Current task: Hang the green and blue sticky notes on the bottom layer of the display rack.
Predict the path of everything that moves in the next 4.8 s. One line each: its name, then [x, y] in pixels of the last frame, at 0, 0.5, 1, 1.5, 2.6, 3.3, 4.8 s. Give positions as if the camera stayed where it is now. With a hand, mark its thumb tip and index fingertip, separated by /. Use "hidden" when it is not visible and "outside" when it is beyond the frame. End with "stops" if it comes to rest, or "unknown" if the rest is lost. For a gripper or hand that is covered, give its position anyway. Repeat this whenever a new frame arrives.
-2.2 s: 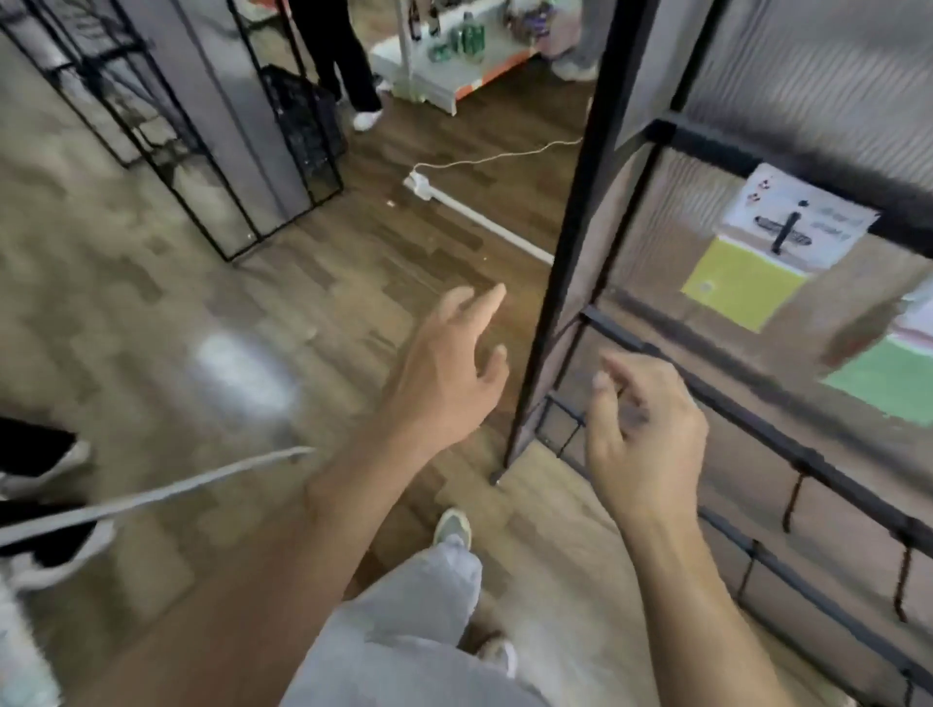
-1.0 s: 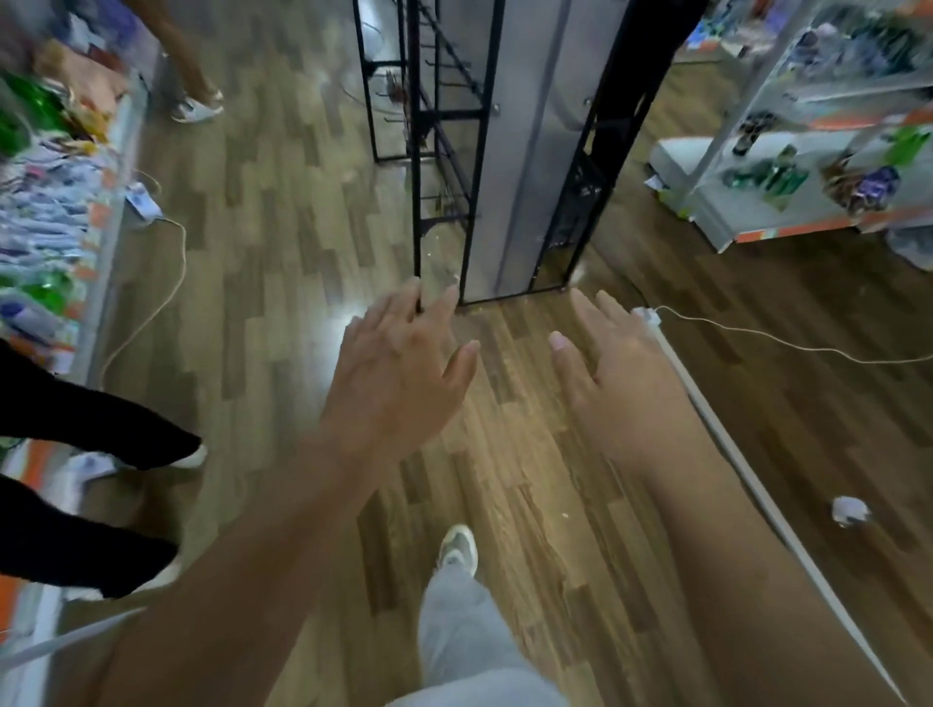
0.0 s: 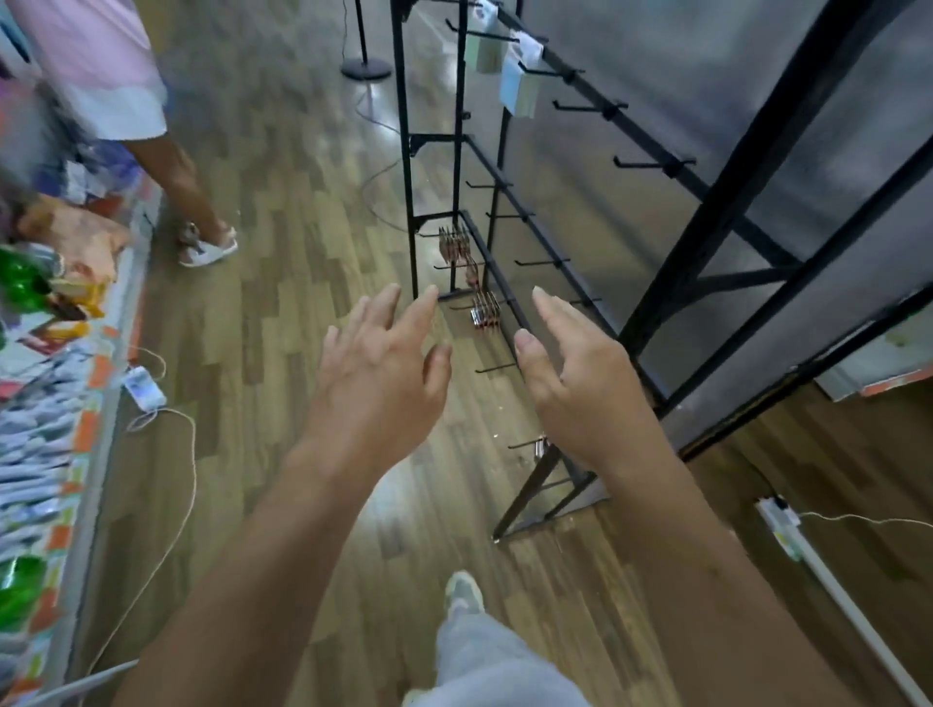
green sticky note pack: [483, 41] [483, 41] [483, 41] [483, 41] [422, 33] [425, 84] outside
blue sticky note pack: [519, 76] [519, 76] [519, 76] [519, 76] [453, 55] [402, 99] outside
left hand: [444, 339]/[426, 280] [421, 102]/[415, 82] [418, 58]/[424, 35] [468, 44]/[468, 30] [415, 18]/[421, 3] [417, 63]/[428, 55] outside
right hand: [517, 330]/[531, 284] [460, 116]/[481, 103] [458, 69]/[490, 57] [493, 76]/[527, 72] [450, 44]/[455, 41] [401, 94]/[398, 83] outside

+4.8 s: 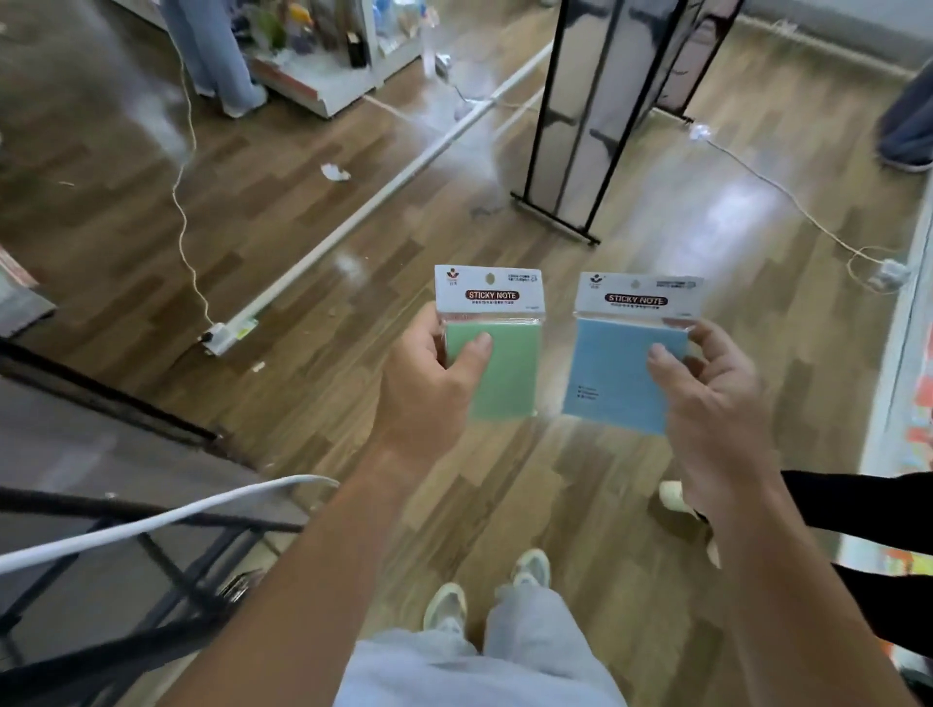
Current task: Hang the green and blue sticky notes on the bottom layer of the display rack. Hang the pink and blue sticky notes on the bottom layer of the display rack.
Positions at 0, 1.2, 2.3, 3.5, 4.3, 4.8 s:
green sticky note pack: [491, 343] outside outside outside outside hidden
blue sticky note pack: [630, 354] outside outside outside outside hidden
left hand: [483, 340]/[489, 319] outside outside outside outside outside/[789, 4]
right hand: [651, 345]/[649, 325] outside outside outside outside outside

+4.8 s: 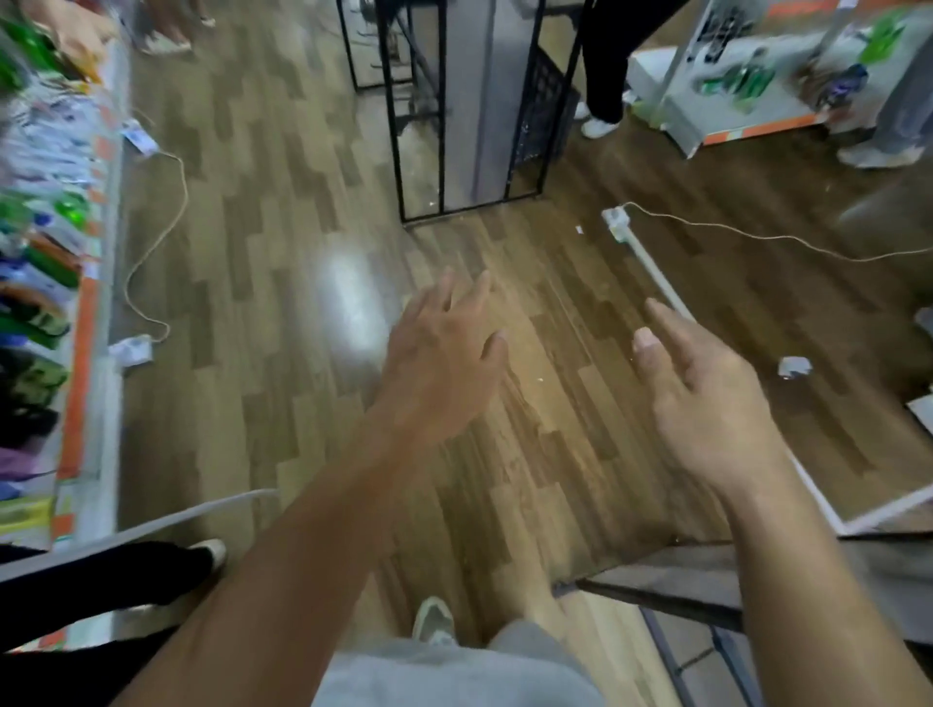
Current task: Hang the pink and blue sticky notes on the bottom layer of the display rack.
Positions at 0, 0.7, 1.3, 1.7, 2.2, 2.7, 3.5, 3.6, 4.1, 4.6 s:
left hand: [502, 325]/[482, 268] [374, 15]/outside outside outside outside outside outside outside outside outside
right hand: [639, 332]/[643, 295] outside outside outside outside outside outside outside outside outside

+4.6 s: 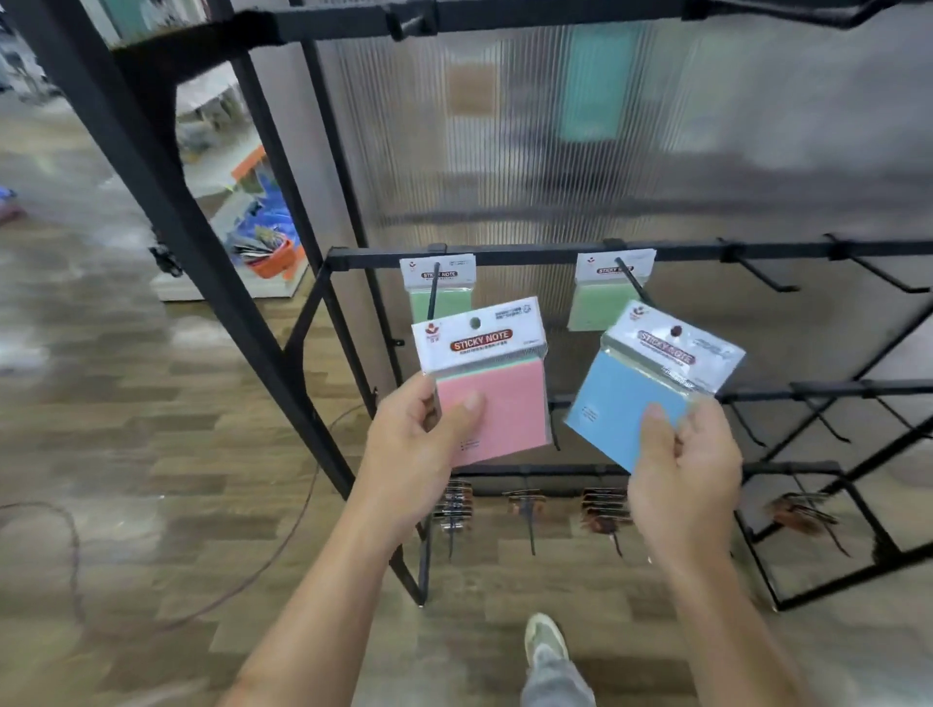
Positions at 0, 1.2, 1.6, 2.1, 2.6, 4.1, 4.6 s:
pink sticky note pack: [485, 383] outside outside outside outside outside outside
blue sticky note pack: [649, 388] outside outside outside outside outside outside
left hand: [480, 389]/[486, 368] outside outside outside outside outside outside
right hand: [656, 405]/[667, 441] outside outside outside outside outside outside

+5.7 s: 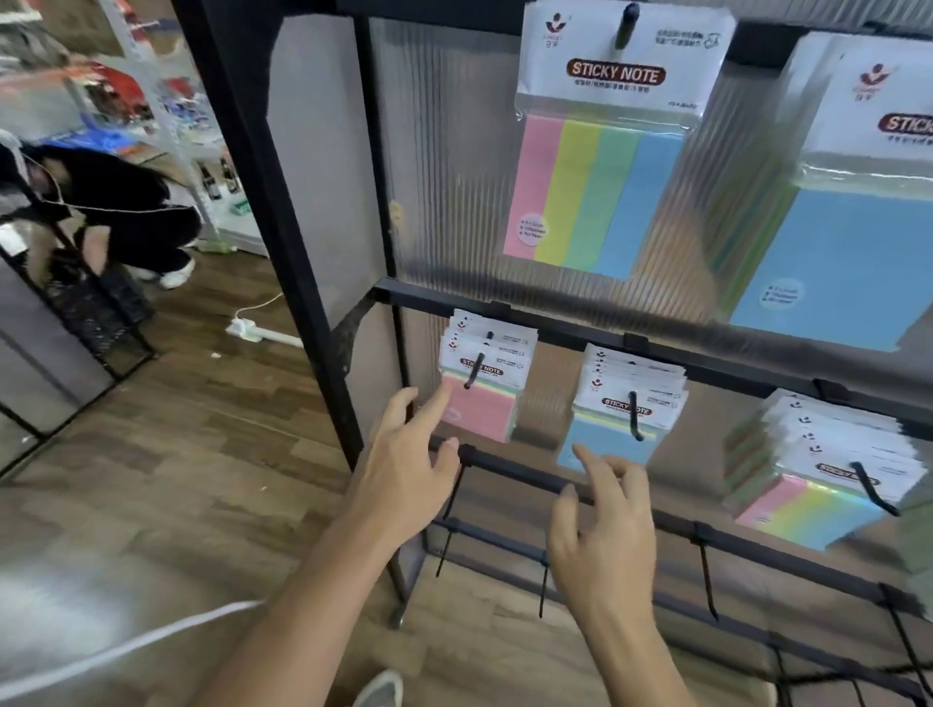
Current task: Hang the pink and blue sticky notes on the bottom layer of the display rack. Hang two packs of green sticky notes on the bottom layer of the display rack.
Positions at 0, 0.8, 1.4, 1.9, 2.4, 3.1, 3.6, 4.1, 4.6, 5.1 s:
left hand: [453, 433]/[446, 370] outside outside outside outside outside outside outside outside outside
right hand: [568, 489]/[572, 446] [43, 457]/[71, 428] outside outside outside outside outside outside outside outside

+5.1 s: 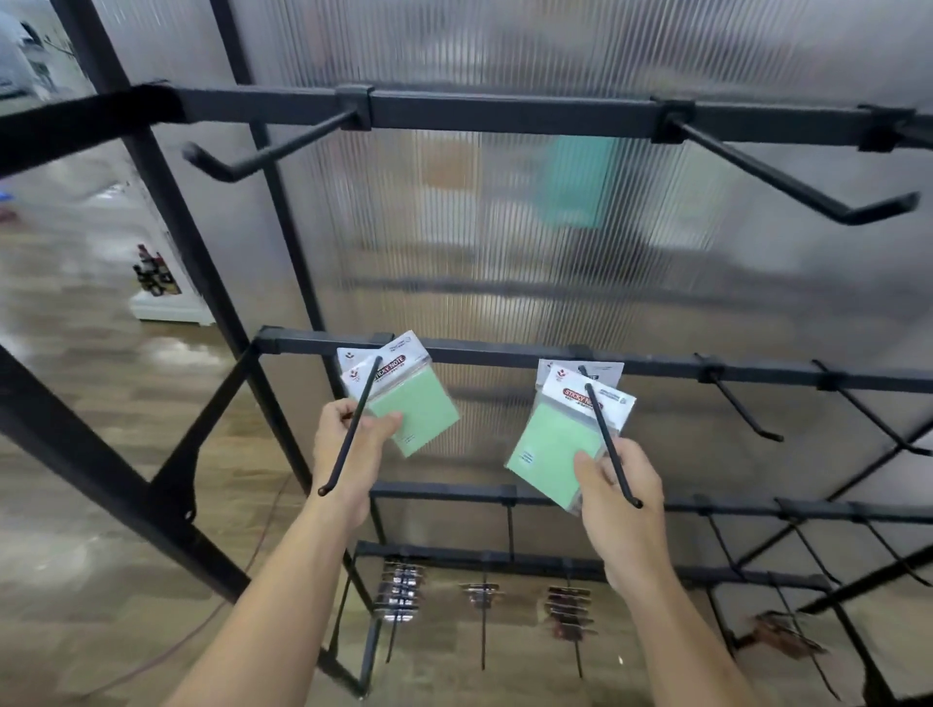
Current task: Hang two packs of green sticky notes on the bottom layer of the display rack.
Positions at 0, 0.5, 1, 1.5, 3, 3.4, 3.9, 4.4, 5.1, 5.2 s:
green sticky note pack: [404, 395] [369, 479] [361, 578] [664, 620] outside outside outside outside outside outside
green sticky note pack: [569, 439] [570, 485] [606, 591] outside outside outside outside outside outside outside
left hand: [397, 413]/[374, 404] [343, 475]/[353, 456] [329, 564]/[339, 542] [639, 614]/[662, 580] outside outside outside outside outside outside
right hand: [579, 453]/[579, 456] [579, 493]/[575, 502] [616, 612]/[608, 606] outside outside outside outside outside outside outside

